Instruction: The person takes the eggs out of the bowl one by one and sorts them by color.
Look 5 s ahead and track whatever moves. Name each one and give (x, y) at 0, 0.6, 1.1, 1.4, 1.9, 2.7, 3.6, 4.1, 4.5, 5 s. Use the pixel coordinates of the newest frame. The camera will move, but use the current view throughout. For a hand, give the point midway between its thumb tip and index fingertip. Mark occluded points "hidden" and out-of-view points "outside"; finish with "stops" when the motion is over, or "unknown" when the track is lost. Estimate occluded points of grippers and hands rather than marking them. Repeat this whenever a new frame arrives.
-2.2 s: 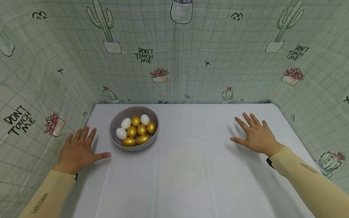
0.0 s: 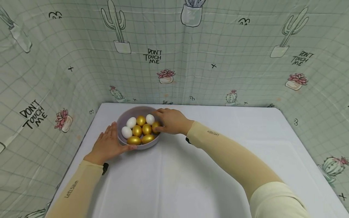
golden egg: (147, 129) (147, 129) (145, 130) (145, 131) (145, 130) (167, 113) (184, 123) stops
right hand: (155, 122) (147, 126) (147, 129) (146, 131) (147, 130) (167, 114) (185, 123) (183, 123) (185, 123) (191, 122)

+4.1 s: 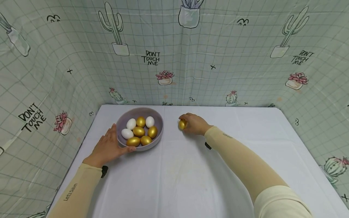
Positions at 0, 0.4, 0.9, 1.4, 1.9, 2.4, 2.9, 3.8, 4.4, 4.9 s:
right hand: (183, 124) (184, 124) (191, 123) (205, 121) (195, 118) (166, 120) (142, 126) (138, 131) stops

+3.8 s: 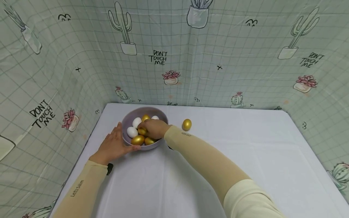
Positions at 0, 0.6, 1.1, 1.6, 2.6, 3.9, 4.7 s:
golden egg: (143, 131) (143, 130) (143, 131) (143, 130) (152, 120) (202, 123) (198, 124)
right hand: (144, 131) (144, 130) (144, 130) (144, 129) (152, 120) (202, 122) (198, 123)

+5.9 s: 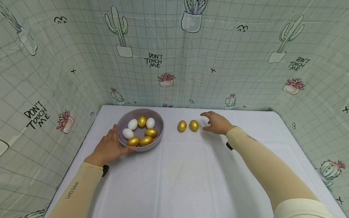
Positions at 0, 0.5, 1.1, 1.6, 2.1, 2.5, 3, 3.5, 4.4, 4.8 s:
right hand: (202, 122) (201, 114) (174, 115) (153, 124) (143, 135) stops

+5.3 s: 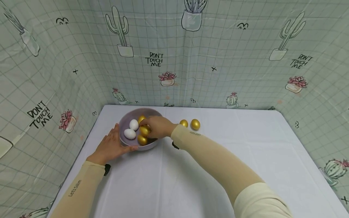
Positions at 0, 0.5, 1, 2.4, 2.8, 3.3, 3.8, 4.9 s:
golden egg: (144, 130) (162, 119) (190, 114) (205, 124) stops
right hand: (146, 130) (164, 119) (191, 115) (206, 124) (206, 124) (208, 124) (214, 120) (177, 112)

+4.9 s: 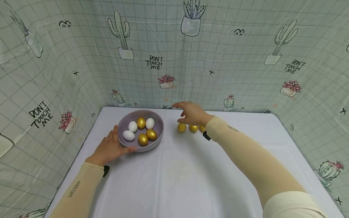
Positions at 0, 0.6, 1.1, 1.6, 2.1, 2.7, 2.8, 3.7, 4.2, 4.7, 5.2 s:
golden egg: (143, 140) (143, 140) (143, 140) (141, 140) (141, 140) (141, 140) (141, 140) (145, 130) (165, 121) (193, 117) (209, 120)
right hand: (176, 114) (149, 125) (142, 132) (141, 137) (141, 139) (141, 138) (141, 138) (146, 130) (165, 121) (192, 118) (208, 121)

